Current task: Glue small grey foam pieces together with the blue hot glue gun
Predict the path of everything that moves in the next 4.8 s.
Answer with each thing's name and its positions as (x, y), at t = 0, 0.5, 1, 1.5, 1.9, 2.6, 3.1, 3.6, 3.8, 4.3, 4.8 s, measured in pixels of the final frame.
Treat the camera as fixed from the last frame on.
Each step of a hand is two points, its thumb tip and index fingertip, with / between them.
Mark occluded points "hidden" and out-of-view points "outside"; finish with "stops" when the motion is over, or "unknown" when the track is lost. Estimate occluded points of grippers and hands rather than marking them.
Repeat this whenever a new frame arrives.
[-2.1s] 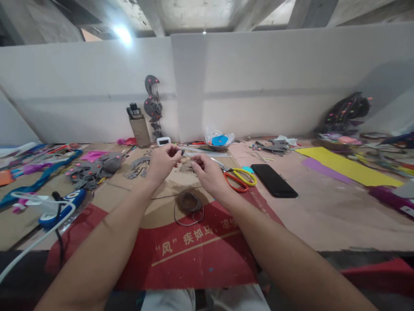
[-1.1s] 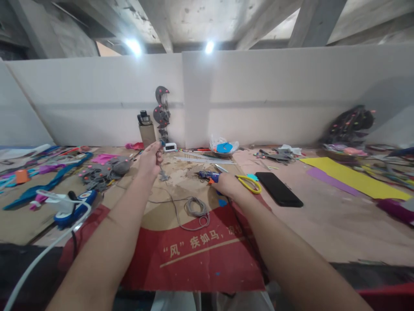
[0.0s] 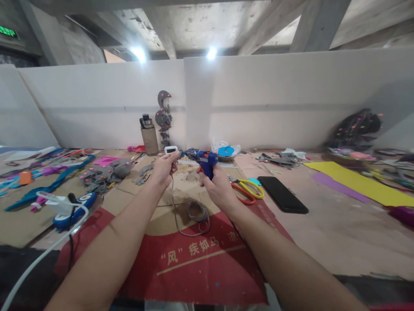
blue hot glue gun: (204, 160) (204, 160) (204, 161) (203, 161) (213, 157) (204, 179) stops
small grey foam piece: (181, 155) (185, 155) (184, 154) (182, 155) (180, 153) (193, 157) (191, 158) (192, 159) (193, 162) (197, 166) (197, 169)
left hand: (182, 152)/(179, 155) (185, 153)/(182, 157) (184, 153)/(182, 156) (184, 153)/(182, 156) (181, 152)/(179, 155) (190, 159)/(191, 157) (188, 157)/(188, 159) (191, 159)/(192, 160) (192, 160)/(193, 161) (196, 165)/(200, 165) (197, 168)/(200, 169)
right hand: (201, 171)/(199, 167) (202, 172)/(200, 167) (201, 172)/(200, 167) (201, 172)/(200, 168) (206, 168)/(208, 164) (202, 166)/(208, 162) (195, 158)/(194, 159) (196, 158)/(196, 158) (197, 158)/(195, 159) (200, 162)/(200, 165) (199, 164)/(198, 167)

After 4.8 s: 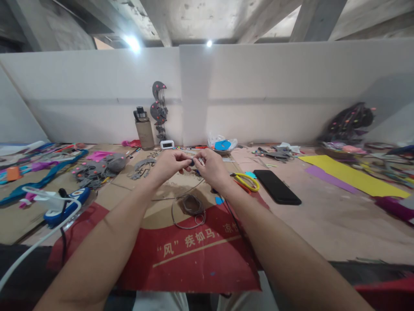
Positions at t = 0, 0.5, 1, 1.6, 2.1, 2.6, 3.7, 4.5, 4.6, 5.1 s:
blue hot glue gun: (199, 174) (199, 174) (199, 174) (207, 169) (201, 154) (198, 155) (198, 155) (198, 155) (199, 154) (206, 172)
small grey foam piece: (192, 162) (187, 156) (149, 143) (163, 143) (175, 151) (177, 151) (177, 151) (178, 151) (173, 149) (178, 148)
left hand: (192, 162)/(195, 163) (186, 153)/(187, 155) (151, 141)/(148, 143) (163, 142)/(161, 144) (176, 150)/(172, 154) (178, 150)/(174, 153) (177, 149)/(174, 153) (176, 150)/(174, 154) (174, 149)/(171, 152) (176, 148)/(177, 148)
right hand: (194, 158)/(194, 160) (191, 161)/(189, 163) (158, 208)/(159, 202) (208, 176)/(209, 175) (197, 164)/(197, 157) (196, 166)/(196, 157) (197, 166)/(196, 154) (196, 166)/(196, 156) (196, 165)/(196, 155) (210, 172)/(214, 171)

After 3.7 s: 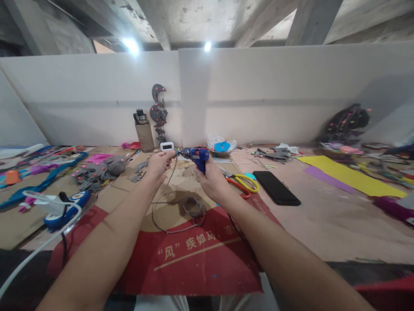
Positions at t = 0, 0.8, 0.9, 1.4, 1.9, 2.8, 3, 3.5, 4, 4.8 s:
blue hot glue gun: (198, 157) (198, 157) (199, 157) (206, 174) (217, 177) stops
small grey foam piece: (177, 153) (178, 153) (174, 151) (178, 151) (184, 152) (186, 154) (185, 154) (193, 155) (191, 159) (192, 159)
left hand: (177, 152)/(174, 155) (176, 152)/(174, 156) (174, 151)/(172, 155) (176, 150)/(177, 151) (181, 152)/(182, 152) (184, 152)/(185, 154) (185, 153)/(185, 153) (191, 154)/(192, 156) stops
right hand: (197, 168)/(196, 157) (196, 168)/(196, 158) (196, 167)/(196, 158) (210, 174)/(214, 173) (186, 154)/(191, 152) (189, 154)/(190, 157) (190, 153)/(191, 155) (196, 154)/(196, 158) stops

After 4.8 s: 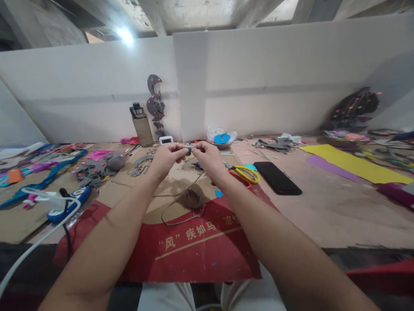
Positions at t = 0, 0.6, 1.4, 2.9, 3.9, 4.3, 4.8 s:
blue hot glue gun: (214, 168) (214, 168) hidden (207, 167) (196, 133) (195, 145) (194, 146)
small grey foam piece: (190, 151) (190, 153) (189, 160) (160, 136) (167, 143) (170, 143) (173, 144)
left hand: (188, 150)/(189, 151) (159, 142)/(158, 148) (190, 159)/(189, 161) (159, 136)/(159, 136) (165, 141)/(165, 145) (170, 141)/(169, 144) (173, 142)/(174, 145)
right hand: (193, 149)/(192, 152) (196, 152)/(195, 156) (191, 158)/(190, 160) (210, 175)/(212, 175) (191, 148)/(191, 140) (192, 156)/(191, 147) (192, 158)/(191, 150)

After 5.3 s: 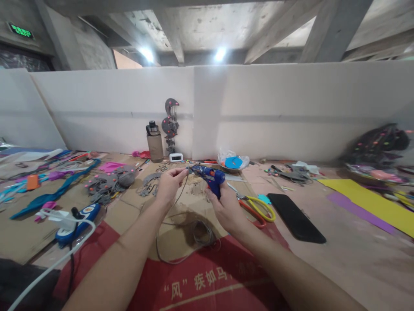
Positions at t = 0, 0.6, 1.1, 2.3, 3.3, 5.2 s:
small grey foam piece: (189, 171) (189, 170) (184, 166) (198, 174) (199, 176) hidden
left hand: (189, 169)/(188, 171) (189, 169)/(188, 171) (183, 166)/(183, 165) (198, 174)/(197, 172) (198, 175)/(195, 174) unknown
right hand: (208, 188)/(207, 179) (208, 188)/(206, 177) (212, 186)/(213, 184) (201, 175)/(201, 178) (200, 176)/(202, 181) (193, 187)/(190, 189)

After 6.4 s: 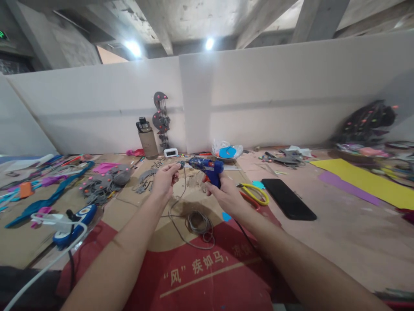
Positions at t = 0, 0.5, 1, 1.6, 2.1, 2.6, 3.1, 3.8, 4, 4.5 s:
blue hot glue gun: (210, 168) (206, 171) (205, 172) (205, 173) (204, 180) hidden hidden hidden hidden hidden
small grey foam piece: (182, 164) (183, 164) (183, 164) (182, 164) (180, 162) (184, 165) (186, 166) (188, 169) (191, 170) (193, 177)
left hand: (183, 165)/(180, 167) (183, 164)/(181, 164) (182, 164)/(181, 164) (181, 163)/(180, 164) (180, 163)/(178, 163) (183, 165)/(183, 163) (186, 165)/(186, 165) (188, 168)/(188, 169) (190, 171)/(191, 170) (191, 177)/(195, 175)
right hand: (206, 183)/(204, 175) (204, 183)/(202, 175) (203, 184)/(201, 173) (203, 184)/(201, 175) (207, 188)/(210, 185) (183, 169)/(188, 164) (189, 165)/(188, 162) (191, 168)/(191, 168) (193, 169)/(193, 171) (194, 175)/(194, 175)

